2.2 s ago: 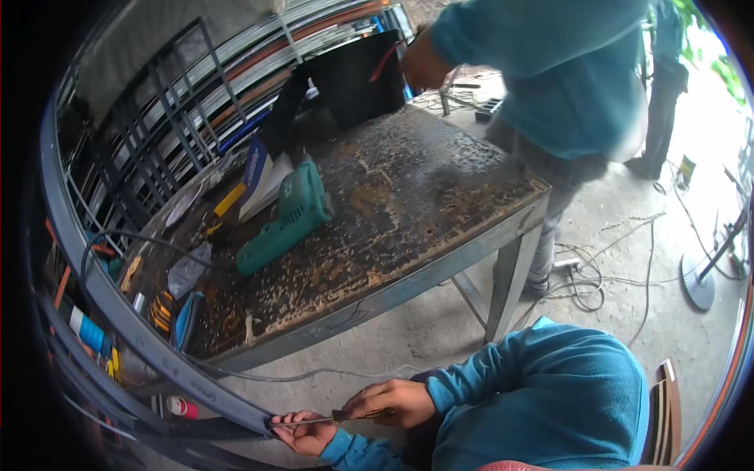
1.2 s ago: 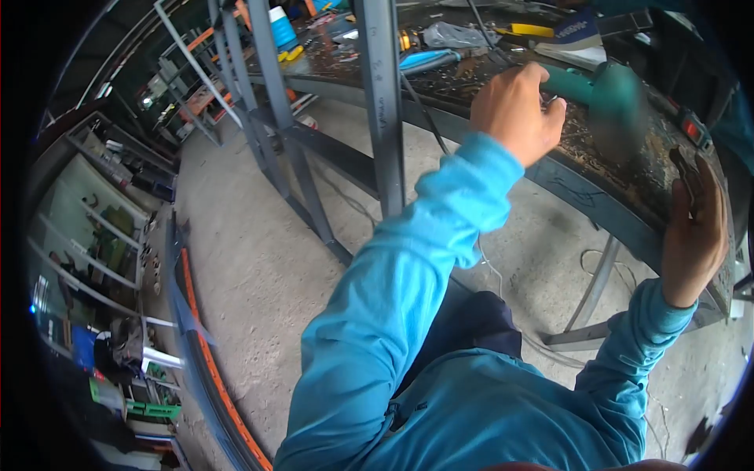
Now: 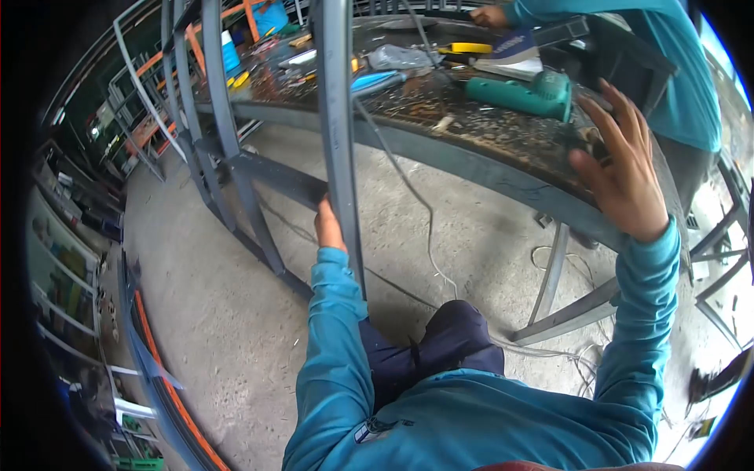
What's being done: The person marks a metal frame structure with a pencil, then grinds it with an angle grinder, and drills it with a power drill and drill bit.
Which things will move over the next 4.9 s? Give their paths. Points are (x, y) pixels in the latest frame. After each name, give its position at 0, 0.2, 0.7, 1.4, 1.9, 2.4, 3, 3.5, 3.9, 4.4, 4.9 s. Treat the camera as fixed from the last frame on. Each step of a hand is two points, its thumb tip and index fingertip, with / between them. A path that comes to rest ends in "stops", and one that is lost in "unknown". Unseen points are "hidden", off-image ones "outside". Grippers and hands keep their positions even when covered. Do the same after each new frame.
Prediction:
teal corded power drill: (524, 95) (524, 95) (517, 80) (483, 7) outside hidden hidden (145, 80) (277, 43) (298, 9) outside
left hand: (324, 194)/(339, 194) (320, 196)/(336, 194) (318, 197)/(335, 204) (312, 226)/(313, 235) (291, 341)/(296, 340) (315, 341)/(309, 338) unknown
right hand: (581, 146)/(588, 97) (526, 43)/(512, 39) (532, 59)/(510, 68) (511, 16)/(484, 12) outside unknown

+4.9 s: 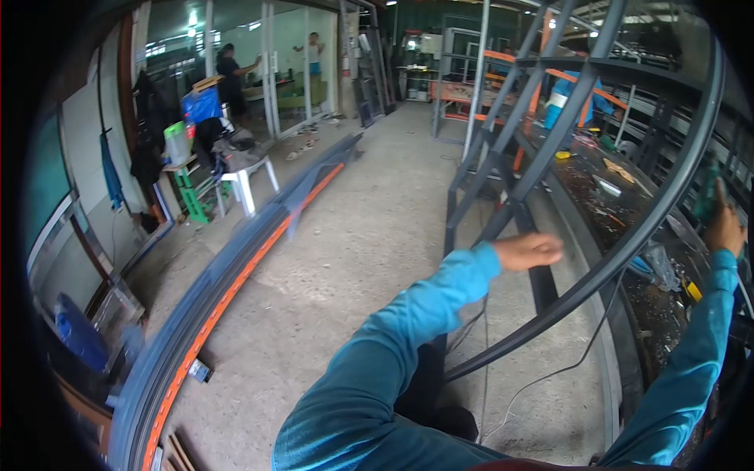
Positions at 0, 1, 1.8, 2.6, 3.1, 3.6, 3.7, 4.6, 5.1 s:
teal corded power drill: (709, 194) hidden (483, 236) (501, 253) (502, 252) (504, 250) (504, 250) (501, 237) (500, 236)
left hand: (560, 257)/(560, 247) (466, 314)/(472, 310) (458, 245)/(461, 250) (497, 221)/(493, 213) (509, 210)/(503, 205) (510, 207)/(504, 203) (509, 209)/(502, 204) (508, 208)/(511, 207) (511, 213)/(507, 211)
right hand: (721, 222)/(720, 177) (676, 225)/(707, 176) (464, 247)/(482, 242) (485, 263)/(499, 256) (488, 258)/(500, 253) (490, 259)/(503, 251) (490, 259)/(504, 251) (491, 253)/(510, 238) (491, 251)/(509, 237)

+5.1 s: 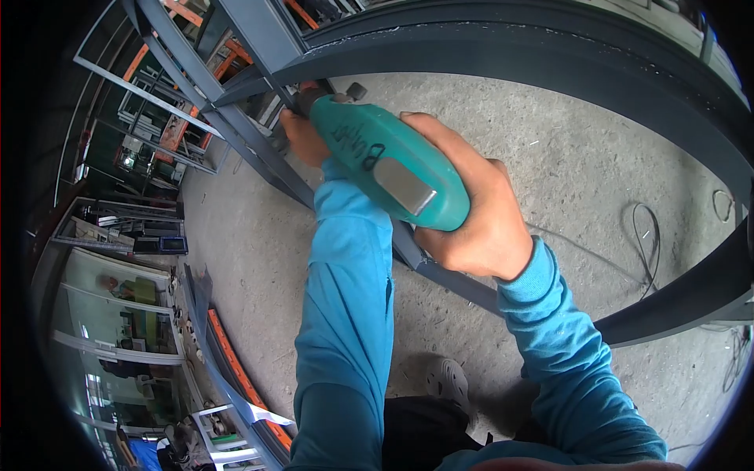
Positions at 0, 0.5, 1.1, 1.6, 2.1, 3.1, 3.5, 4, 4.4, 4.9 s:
teal corded power drill: (383, 159) (382, 167) (373, 168) (438, 163) (414, 146) (409, 150) (392, 155) (392, 157) (393, 161) (405, 146)
left hand: (317, 95)/(309, 105) (324, 101)/(303, 103) (321, 99)/(320, 100) (295, 90)/(297, 93) (291, 89)/(292, 105) (292, 85)/(292, 106) (290, 85)/(289, 103) stops
right hand: (430, 219)/(408, 123) (428, 220)/(408, 128) (426, 222)/(399, 132) (464, 232)/(471, 137) (445, 214)/(442, 121) (439, 214)/(438, 124) (434, 207)/(417, 114) (435, 209)/(416, 123) (436, 210)/(416, 123) (453, 205)/(429, 112)

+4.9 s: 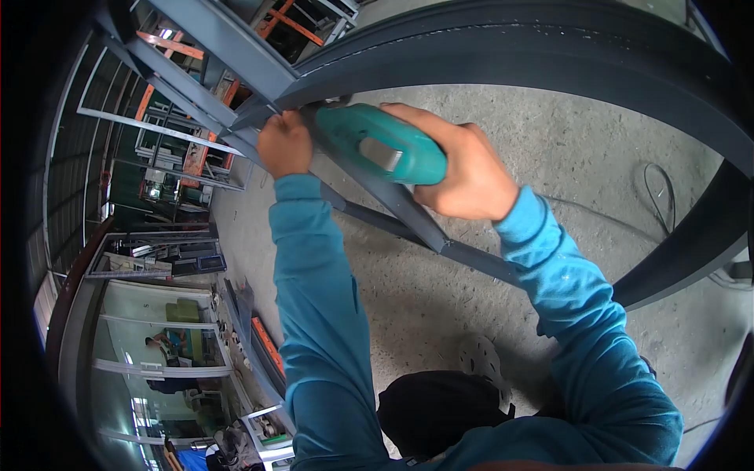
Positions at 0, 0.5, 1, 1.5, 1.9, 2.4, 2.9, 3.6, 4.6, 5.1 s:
teal corded power drill: (377, 144) (519, 261) (587, 351) (659, 413) (622, 437) outside (428, 404) hidden hidden hidden
short dark gray metal bar with orange edge: (518, 57) (518, 57) (518, 57) (664, 54) (656, 59) (610, 89) (461, 146) (208, 263) hidden hidden
left hand: (289, 109)/(290, 120) (300, 112)/(324, 111) (637, 117)/(612, 72) unknown
right hand: (427, 184)/(390, 114) (555, 315)/(564, 226) (581, 428)/(692, 296) unknown

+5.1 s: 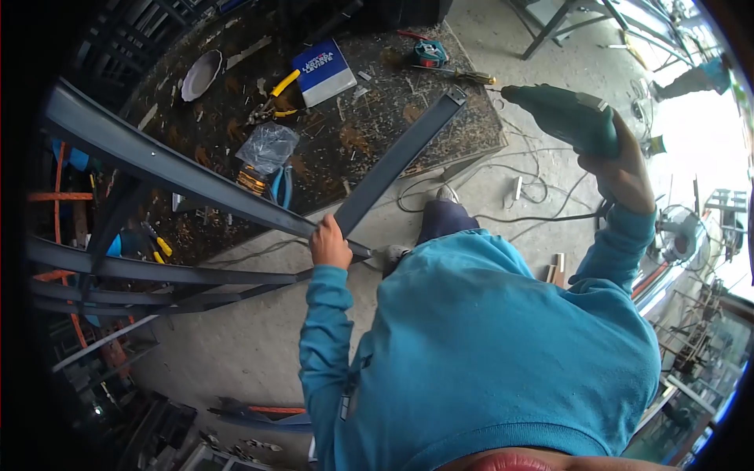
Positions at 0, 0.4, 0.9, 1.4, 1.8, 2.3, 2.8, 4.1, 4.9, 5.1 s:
teal corded power drill: (563, 117) (573, 90) (540, 99) (534, 105) (521, 103) (517, 101) (533, 100) (532, 110) (527, 107) (545, 99)
small silver angle bracket: (455, 97) (484, 108) (483, 103) (482, 104) (482, 102) (482, 102) hidden (486, 108) stops
left hand: (344, 241)/(329, 217) (368, 175)/(357, 148) (481, 109)/(466, 100) (478, 108)/(463, 104) (480, 110)/(466, 103) (478, 111)/(465, 103) (480, 104)/(469, 102) stops
right hand: (583, 160)/(584, 108) (597, 116)/(584, 72) (564, 116)/(546, 81) (556, 121)/(541, 88) (544, 114)/(523, 86) (545, 113)/(517, 83) (556, 113)/(539, 81) (557, 123)/(535, 89) (557, 120)/(529, 92) (571, 111)/(548, 77)

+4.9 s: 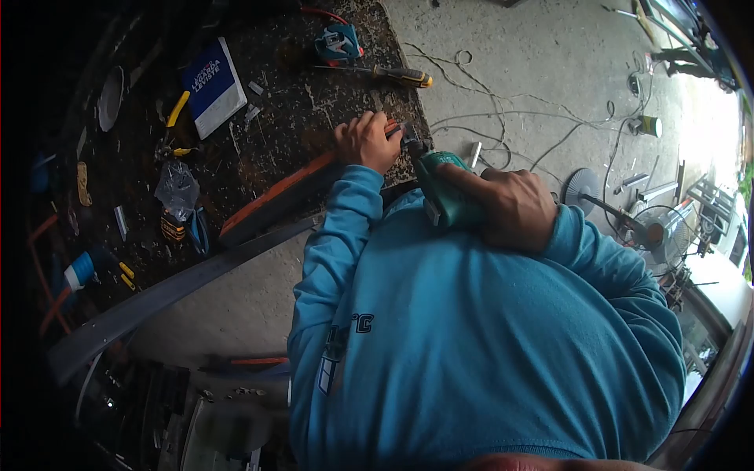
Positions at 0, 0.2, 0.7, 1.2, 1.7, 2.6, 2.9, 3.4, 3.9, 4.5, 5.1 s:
teal corded power drill: (445, 188) (473, 190) (540, 171) (524, 159) (518, 147) (432, 112) (323, 89) (318, 102) stops
small silver angle bracket: (408, 134) (408, 134) (397, 119) (352, 166) (339, 176) (333, 210) (292, 226) (229, 253) (179, 277) (157, 272) (168, 238)
yellow-handled tin snips: (170, 132) (170, 132) (170, 132) (170, 132) (170, 132) (170, 132) (170, 132) (170, 132) (170, 144) (186, 116) (216, 148)
left hand: (399, 131)/(385, 129) (398, 131)/(384, 127) (392, 122)/(397, 116) (361, 165)/(357, 155) (355, 178)/(340, 167) (348, 200)/(339, 196) (310, 255)/(311, 254) (246, 280)/(252, 265) (176, 291)/(175, 269) (154, 292)/(145, 261) (173, 264)/(160, 233)
right hand: (486, 222)/(450, 170) (508, 226)/(486, 164) (563, 224)/(574, 165) (560, 231)/(559, 153) (549, 230)/(539, 149) (476, 181)/(447, 106) (372, 118)/(301, 111) (237, 155)/(188, 122) (182, 166)/(153, 139) (194, 168)/(172, 154) (199, 239)/(195, 208)

